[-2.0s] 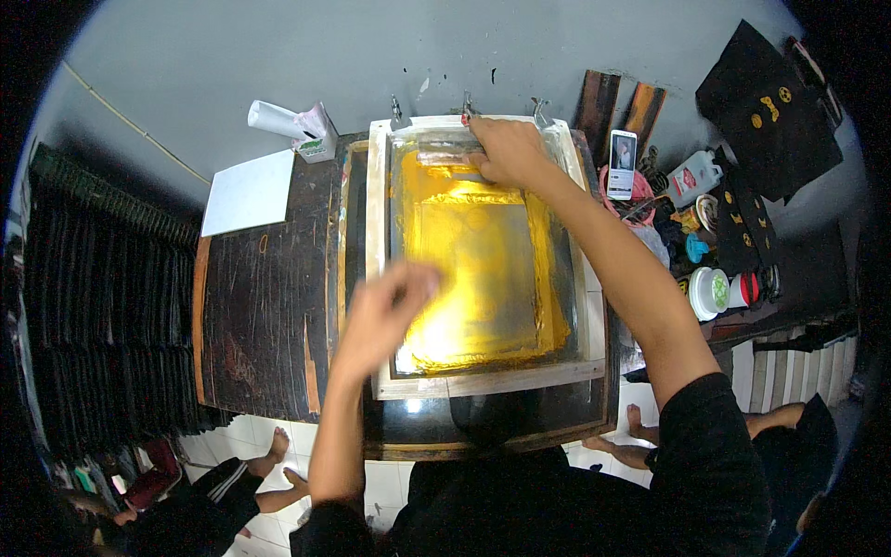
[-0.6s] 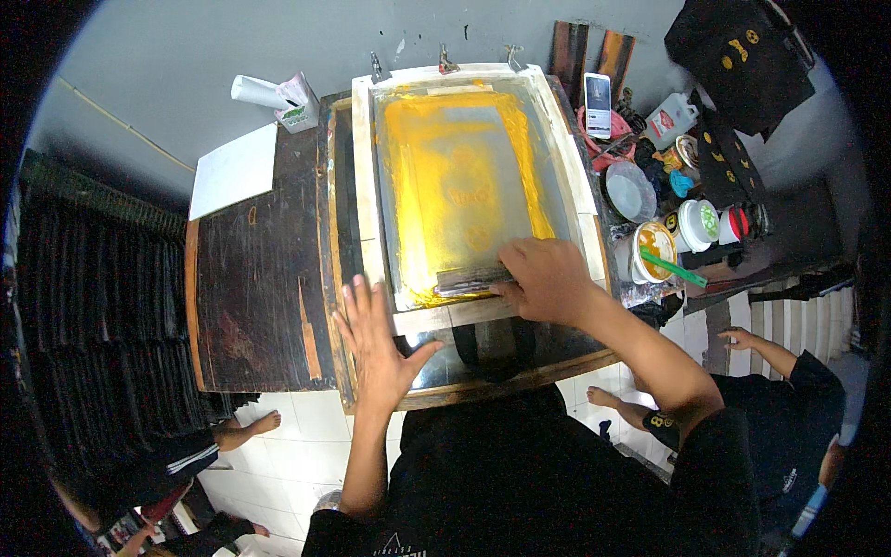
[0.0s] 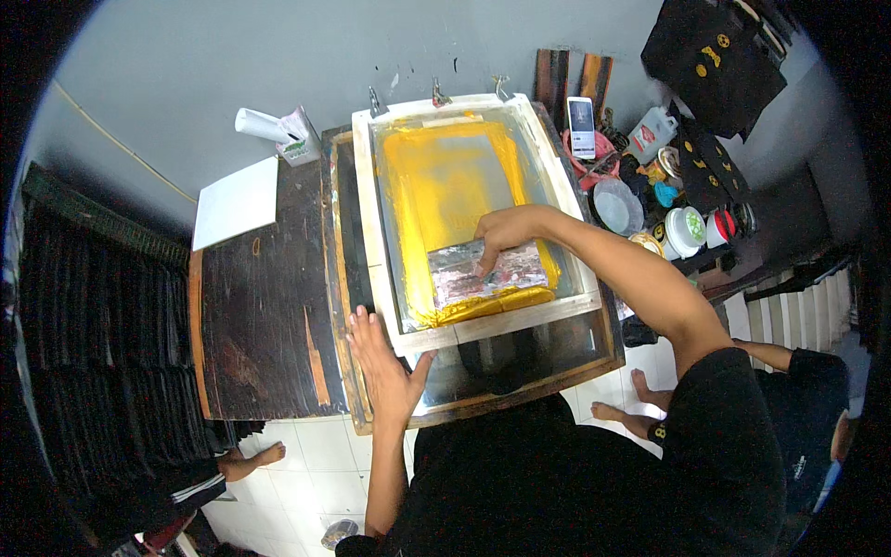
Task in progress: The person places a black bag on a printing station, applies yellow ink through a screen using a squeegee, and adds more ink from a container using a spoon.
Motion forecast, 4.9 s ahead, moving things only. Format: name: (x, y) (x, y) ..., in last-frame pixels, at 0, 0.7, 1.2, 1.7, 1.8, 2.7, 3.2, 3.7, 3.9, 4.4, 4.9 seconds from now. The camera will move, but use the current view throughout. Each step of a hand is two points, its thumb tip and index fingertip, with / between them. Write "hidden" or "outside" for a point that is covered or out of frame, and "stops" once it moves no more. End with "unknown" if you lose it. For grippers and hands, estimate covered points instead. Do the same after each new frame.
paint-stained squeegee: (487, 276) outside outside outside outside (597, 253) (576, 214) (618, 213) (627, 214) (645, 222) (645, 221)
wooden screen printing frame: (471, 220) (461, 134) (499, 48) (508, 109) (490, 136) (477, 210) stops
black tote bag with yellow print: (494, 348) (494, 348) (377, 273) (239, 372) (239, 372) (239, 372) hidden hidden hidden hidden hidden
green spatula: (658, 276) (658, 276) (658, 276) (658, 276) (655, 275) (635, 269) (627, 267) (674, 278) (702, 256) (699, 233) (701, 234)
left hand: (430, 354)/(368, 313) (386, 219)/(271, 193) (275, 325)/(274, 334) (295, 290)/(293, 279) (392, 283)/(401, 270) (588, 259)/(590, 200) (575, 250)/(558, 228) (610, 235)/(604, 212) (616, 231)/(615, 209) (633, 234)/(636, 212) (635, 234)/(639, 212)
right hand: (483, 275)/(488, 259) outside outside outside outside (611, 239)/(612, 205) (651, 281)/(651, 276) (709, 298)/(710, 290) (725, 292)/(728, 289) (724, 264)/(720, 272) (724, 264)/(726, 262)

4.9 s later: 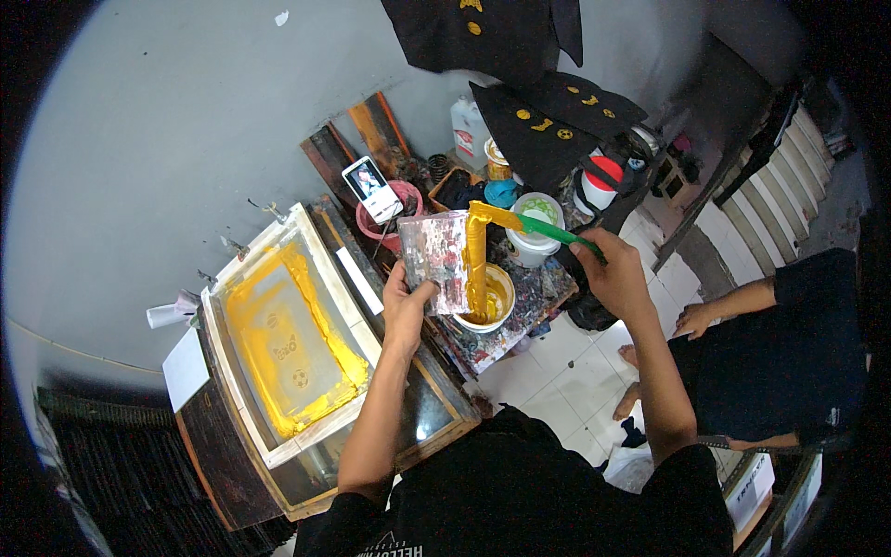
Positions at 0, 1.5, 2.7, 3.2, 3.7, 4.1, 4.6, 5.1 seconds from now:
paint-stained squeegee: (441, 263) (425, 243) (438, 254) (438, 251) (437, 253) (446, 261) stops
green spatula: (536, 227) (519, 295) (526, 264) (501, 271) (515, 275) (516, 255) (515, 286) (525, 264)
left hand: (433, 285)/(430, 258) (423, 270)/(410, 244) (425, 274)/(427, 259) (426, 268)/(437, 250) (426, 271)/(438, 252) (433, 275)/(443, 261) (435, 283)/(452, 266) (425, 283)/(444, 269)
right hand: (576, 250)/(582, 243) (565, 305)/(563, 295) (553, 302)/(555, 287) (514, 299)/(518, 286) (549, 305)/(551, 294) (546, 290)/(545, 279) (536, 295)/(533, 307) (561, 295)/(558, 294)

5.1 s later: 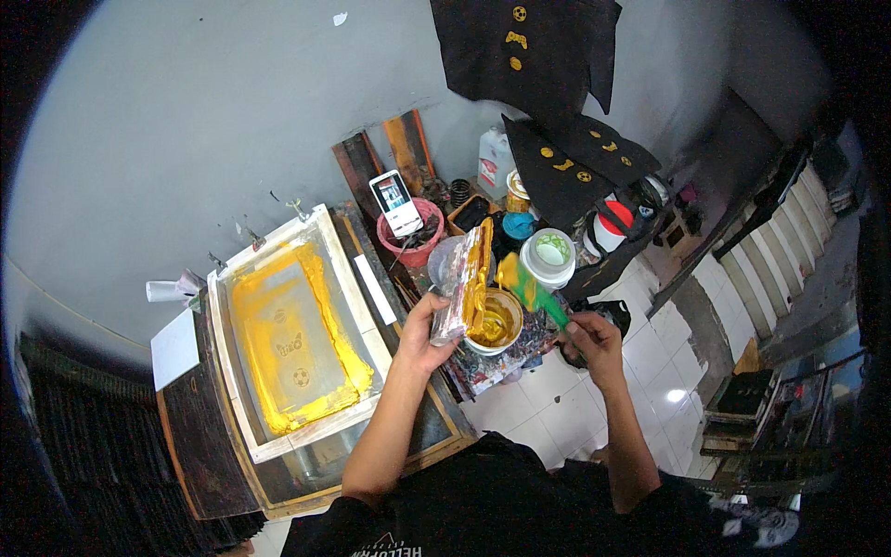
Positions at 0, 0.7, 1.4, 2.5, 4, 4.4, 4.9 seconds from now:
paint-stained squeegee: (462, 283) (454, 267) (431, 264) (442, 309) (454, 346) (450, 332) (396, 298)
green spatula: (536, 294) (546, 310) (537, 340) (536, 304) (528, 323) (528, 357) (510, 287)
left hand: (441, 300)/(461, 290) (439, 293)/(444, 273) (430, 297)/(419, 267) (437, 331)/(429, 304) (459, 359)/(440, 331) (454, 338)/(439, 317) (389, 329)/(380, 297)
right hand: (569, 326)/(565, 325) (573, 352)/(573, 345) (567, 369)/(565, 373) (568, 347)/(562, 346) (571, 332)/(574, 336) (579, 362)/(580, 361) (558, 341)/(558, 317)

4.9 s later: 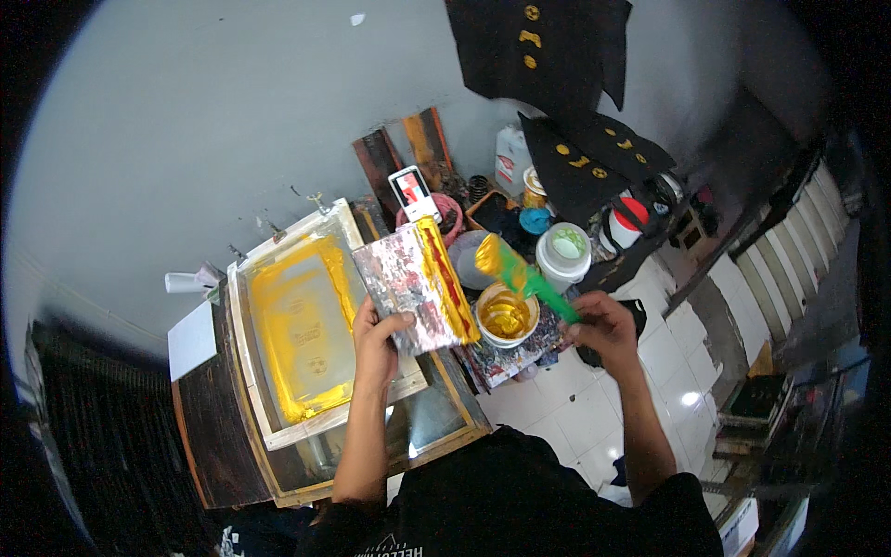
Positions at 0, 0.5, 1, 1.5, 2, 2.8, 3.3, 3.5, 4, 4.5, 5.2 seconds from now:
paint-stained squeegee: (415, 287) (342, 343) (293, 357) (263, 368) (230, 381) (239, 375) (261, 334) (241, 349) (234, 375) (236, 380) (236, 386)
green spatula: (526, 277) (383, 328) (362, 355) (319, 370) (350, 254) (281, 299) (335, 341) (360, 283) (357, 250) (379, 315) (380, 384)
left hand: (407, 317)/(399, 286) (326, 361)/(340, 336) (278, 375)/(293, 354) (249, 385)/(262, 369) (221, 404)/(227, 381) (229, 394)/(237, 371) (249, 355)/(259, 337) (230, 369)/(239, 346) (226, 399)/(233, 372) (224, 404)/(232, 379) (218, 410)/(227, 383)
right hand: (572, 331)/(573, 307) (425, 352)/(424, 338) (411, 371)/(402, 360) (351, 393)/(353, 393) (365, 284)/(375, 264) (305, 321)/(307, 312) (363, 361)/(358, 348) (394, 303)/(392, 292) (387, 245)/(390, 237) (420, 315)/(419, 306) (411, 369)/(414, 363)

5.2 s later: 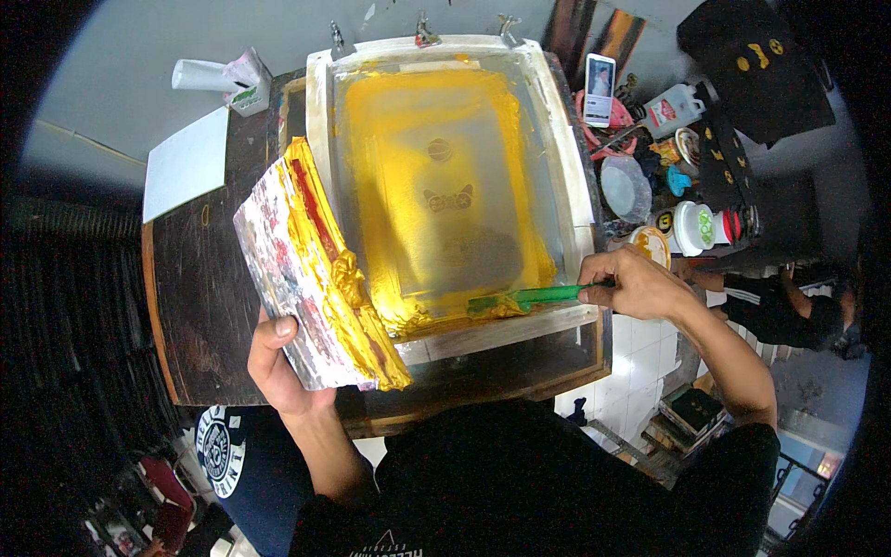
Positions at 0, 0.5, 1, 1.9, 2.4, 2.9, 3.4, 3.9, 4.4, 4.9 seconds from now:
paint-stained squeegee: (317, 272) (367, 248) (297, 246) (296, 262) (404, 234) (461, 238) (571, 248) (612, 274) (486, 311) (595, 245)
green spatula: (529, 297) (494, 233) (490, 262) (471, 276) (538, 219) (582, 279) (613, 282) (685, 270) (661, 273) (618, 272)
left hand: (277, 322)/(295, 264) (339, 285)/(349, 240) (271, 295)/(285, 241) (263, 310)/(279, 256) (372, 271)/(387, 228) (437, 276)/(444, 228) (578, 295)/(551, 251) (612, 309)/(588, 271) (491, 347)/(434, 319) (576, 270)/(573, 239)
right hand: (586, 296)/(588, 289) (536, 299)/(543, 276) (545, 286)/(547, 272) (527, 245)/(519, 234) (583, 268)/(588, 250) (615, 312)/(627, 305) (636, 333)/(637, 332) (691, 323)/(690, 319) (678, 304)/(683, 300) (622, 307)/(633, 295)

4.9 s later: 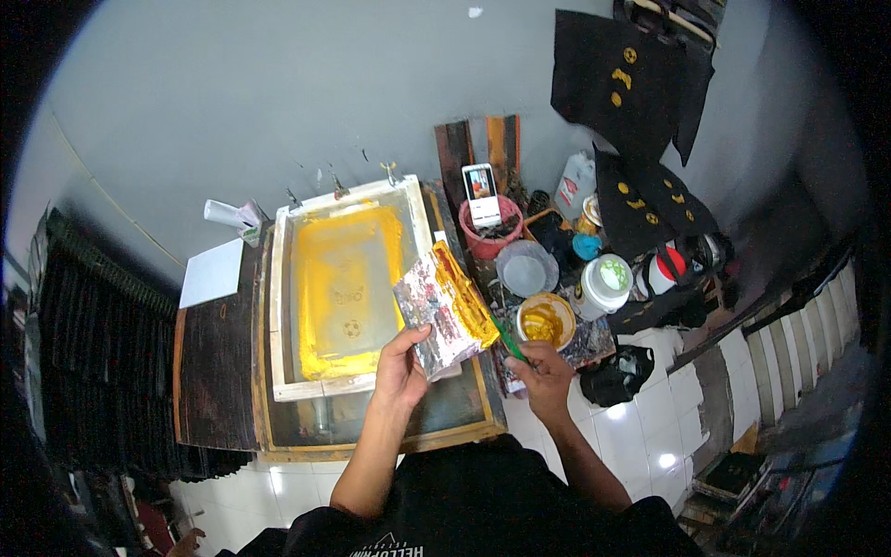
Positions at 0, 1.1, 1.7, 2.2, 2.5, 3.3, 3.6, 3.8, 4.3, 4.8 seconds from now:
paint-stained squeegee: (444, 309) (331, 312) (280, 316) (283, 314) (281, 316) (292, 329) stops
green spatula: (504, 337) (531, 308) (580, 342) (586, 348) (589, 340) (420, 339) stops
left hand: (422, 328)/(431, 310) (326, 341)/(318, 313) (272, 329)/(268, 314) (273, 327)/(270, 313) (274, 328)/(272, 316) (284, 208)/(281, 189) (293, 201)/(298, 190) (294, 201)/(298, 197) (291, 176)/(288, 198) (287, 171)/(276, 196)
right hand: (510, 366)/(518, 353) (547, 365)/(549, 356) (605, 377)/(608, 367) (614, 376)/(615, 364) (610, 373)/(612, 364) (464, 344)/(463, 333) (520, 370)/(516, 370) (533, 383)/(528, 385) stops

